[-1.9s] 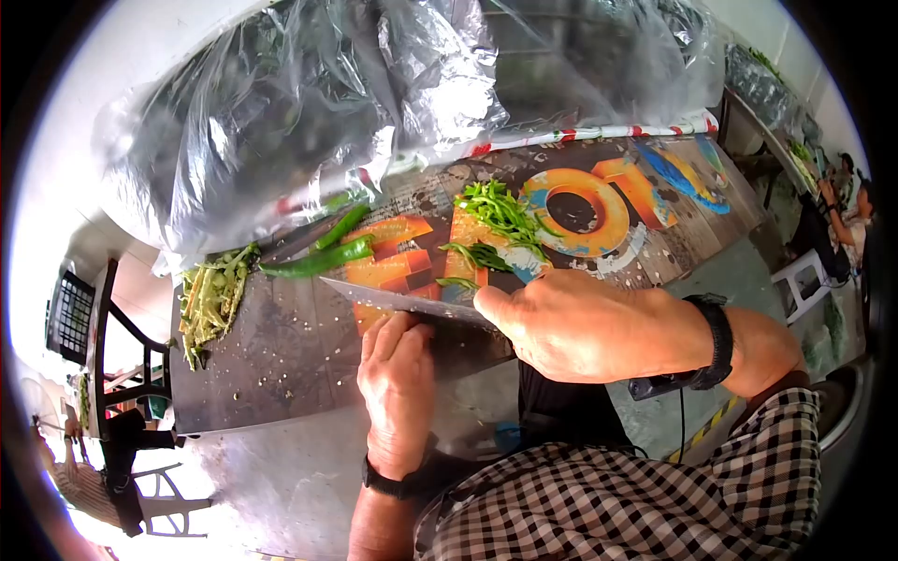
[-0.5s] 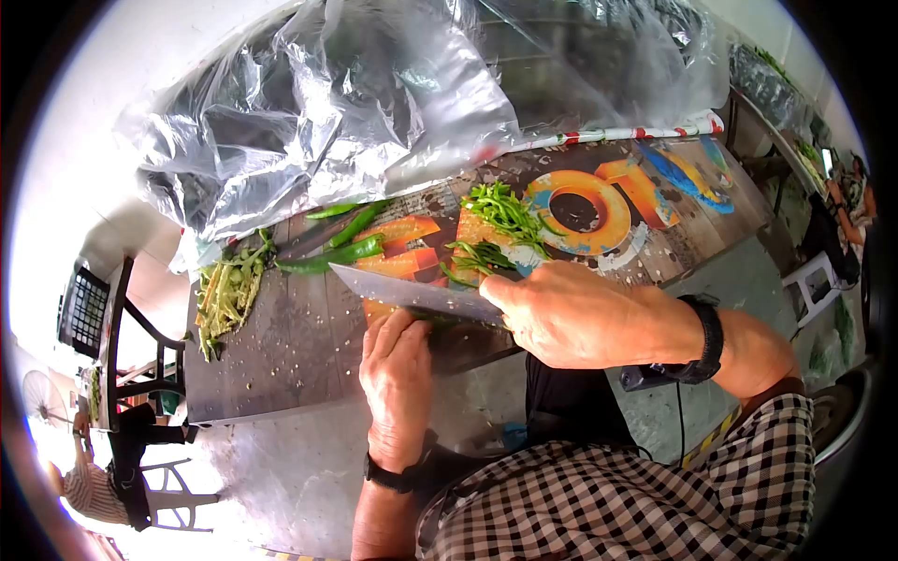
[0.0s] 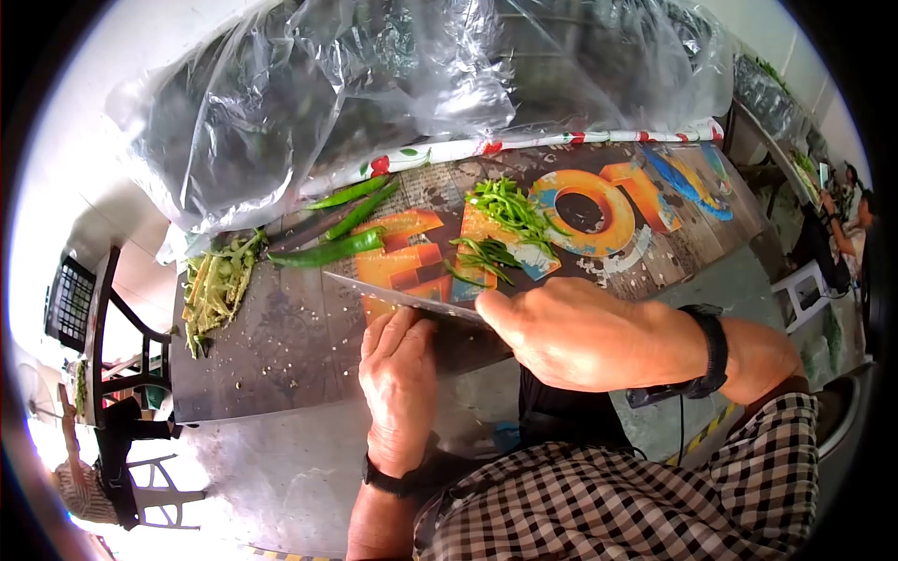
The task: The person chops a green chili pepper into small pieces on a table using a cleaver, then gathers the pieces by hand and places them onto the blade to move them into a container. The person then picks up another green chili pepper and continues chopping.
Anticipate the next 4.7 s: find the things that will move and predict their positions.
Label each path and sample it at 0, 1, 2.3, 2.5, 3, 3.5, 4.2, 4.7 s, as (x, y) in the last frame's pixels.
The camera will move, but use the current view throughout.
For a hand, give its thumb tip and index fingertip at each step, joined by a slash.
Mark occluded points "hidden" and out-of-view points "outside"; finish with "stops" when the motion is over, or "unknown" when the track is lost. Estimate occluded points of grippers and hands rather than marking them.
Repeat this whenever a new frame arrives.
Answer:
steel cleaver with red handle: (418, 302) (462, 269) (469, 253) (452, 274) (451, 287) (385, 276) (439, 286) (412, 286)
left hand: (421, 339)/(428, 322) (436, 324)/(440, 312) (431, 327)/(435, 318) (431, 327)/(434, 318) (428, 329)/(432, 317) (431, 329)/(434, 317) (417, 332)/(427, 318) (419, 332)/(427, 319)
right hand: (516, 343)/(517, 324) (547, 305)/(550, 284) (545, 284)/(543, 272) (544, 305)/(542, 293) (536, 328)/(539, 310) (460, 307)/(465, 295) (525, 322)/(534, 311) (497, 327)/(504, 312)

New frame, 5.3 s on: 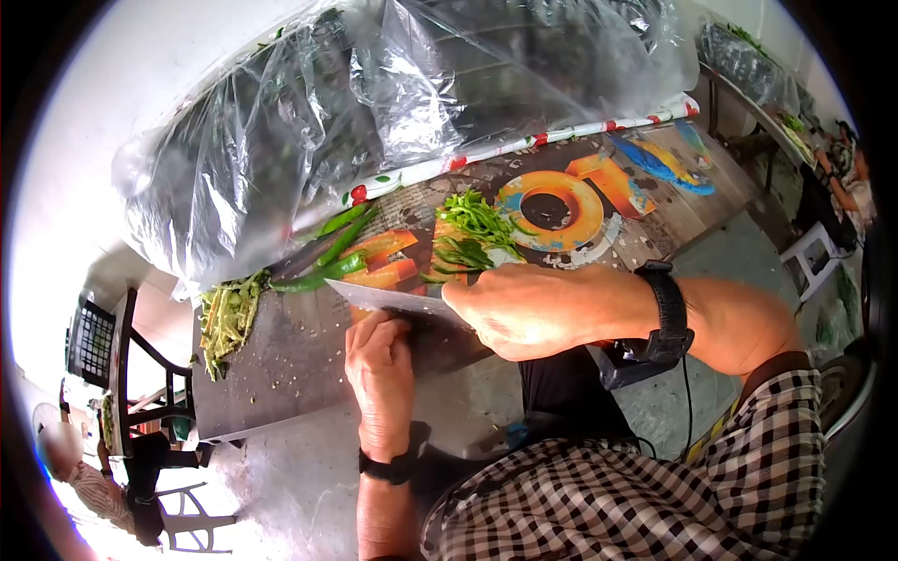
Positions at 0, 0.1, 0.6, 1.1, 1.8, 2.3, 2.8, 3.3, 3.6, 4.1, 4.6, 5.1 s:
steel cleaver with red handle: (404, 302) (405, 297) (403, 299) (384, 302) (389, 306) (400, 290) (395, 304) (357, 302) (343, 304) (382, 298) (378, 305) (340, 303)
right hand: (482, 326)/(482, 317) (485, 318)/(484, 307) (481, 321)/(491, 315) (462, 328)/(470, 315) (466, 325)/(470, 311) (475, 311)/(478, 301) (475, 326)/(478, 314) (426, 318)/(431, 307) (412, 313)/(412, 305) (460, 317)/(470, 312) (452, 325)/(457, 318) (413, 320)/(415, 311)

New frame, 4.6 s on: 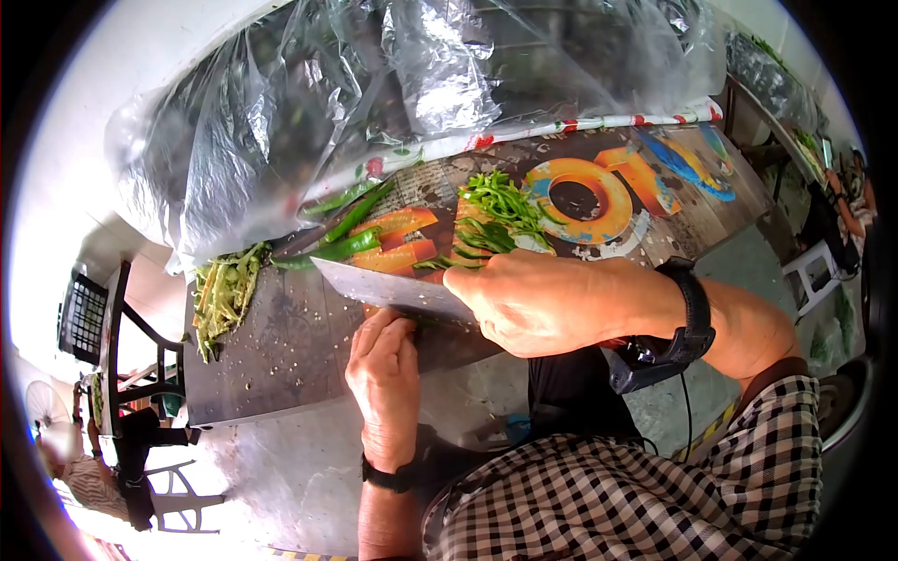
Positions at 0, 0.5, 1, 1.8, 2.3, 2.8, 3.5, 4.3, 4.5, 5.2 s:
steel cleaver with red handle: (401, 290) (355, 286) (417, 293) (413, 287) (409, 290) (367, 289) (406, 293) (346, 284) (391, 282) (388, 295)
right hand: (484, 317)/(489, 310) (437, 309)/(439, 298) (510, 315)/(509, 296) (498, 313)/(496, 296) (496, 314)/(497, 297) (452, 305)/(455, 294) (496, 315)/(498, 301) (425, 295)/(431, 286) (474, 294)/(479, 283) (481, 309)/(482, 297)

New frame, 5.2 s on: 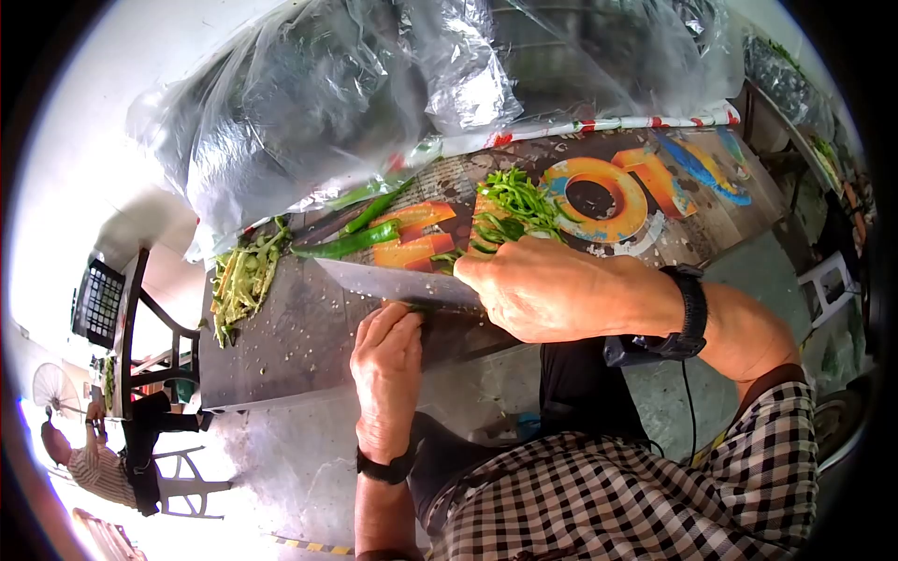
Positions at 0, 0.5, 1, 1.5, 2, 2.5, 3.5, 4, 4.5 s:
steel cleaver with red handle: (404, 285) (396, 288) (354, 280) (374, 253) (363, 281) (361, 279) (434, 235) (463, 243) (520, 236)
pile of sliced green chili: (516, 208) (516, 208) (516, 208) (516, 208) (516, 208) (516, 208) (516, 208) (511, 193) (519, 189)
left hand: (414, 331)/(416, 316) (412, 328)/(416, 313) (405, 330)/(408, 311) (402, 335)/(407, 322) (391, 329)/(393, 309) (396, 325)/(393, 306) (380, 329)/(380, 313) stops
right hand: (494, 301)/(496, 290) (489, 308)/(491, 297) (434, 294)/(436, 280) (443, 269)/(449, 261) (443, 285)/(443, 272) (433, 278)/(441, 272) (516, 249)/(512, 246) (537, 249)/(542, 243) (603, 245)/(598, 239)

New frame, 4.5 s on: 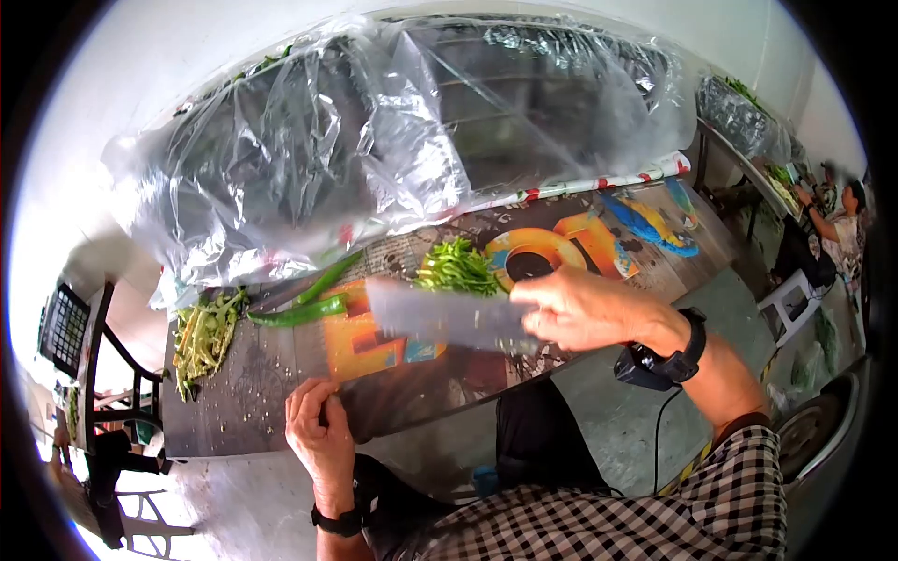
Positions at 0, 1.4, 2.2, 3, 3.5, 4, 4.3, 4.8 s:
steel cleaver with red handle: (455, 317) (482, 309) (487, 315) (389, 329) (388, 340) (369, 354) (373, 353) (358, 354)
long thick green chili pepper: (302, 313) (319, 314) (366, 361) (321, 394) (318, 402) stops
left hand: (328, 400)/(330, 389) (303, 332)/(304, 308) (348, 378)/(352, 351) (390, 392)/(391, 376) (397, 398)/(397, 378) stops
right hand: (533, 323)/(530, 317) (548, 327)/(538, 332) (546, 328)/(531, 323) (476, 330)/(470, 321) (467, 353)/(445, 334) (452, 357)/(438, 345) (453, 355)/(431, 340) (441, 362)/(425, 348)

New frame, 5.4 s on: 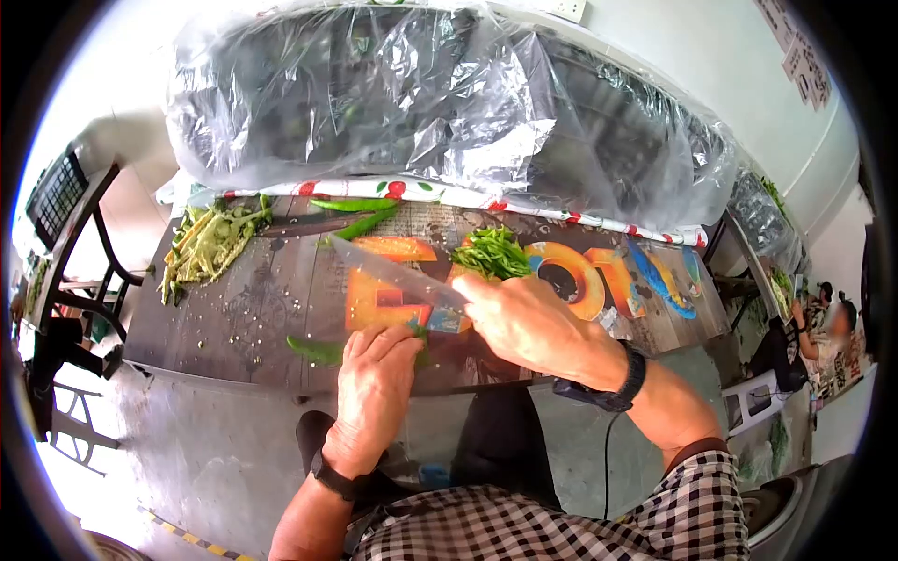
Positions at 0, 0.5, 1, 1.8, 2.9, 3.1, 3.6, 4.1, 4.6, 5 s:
steel cleaver with red handle: (406, 278) (409, 304) (406, 314) (422, 297) (425, 301) (418, 308) (379, 311) (434, 304) (416, 322) (381, 310)
right hand: (470, 315)/(472, 298) (480, 339)/(477, 322) (487, 339)/(477, 320) (495, 340)/(494, 321) (498, 345)/(495, 326) (497, 356)/(495, 337) (459, 362)/(461, 345) (508, 351)/(506, 332) (492, 364)/(496, 351) (459, 359)/(463, 345)

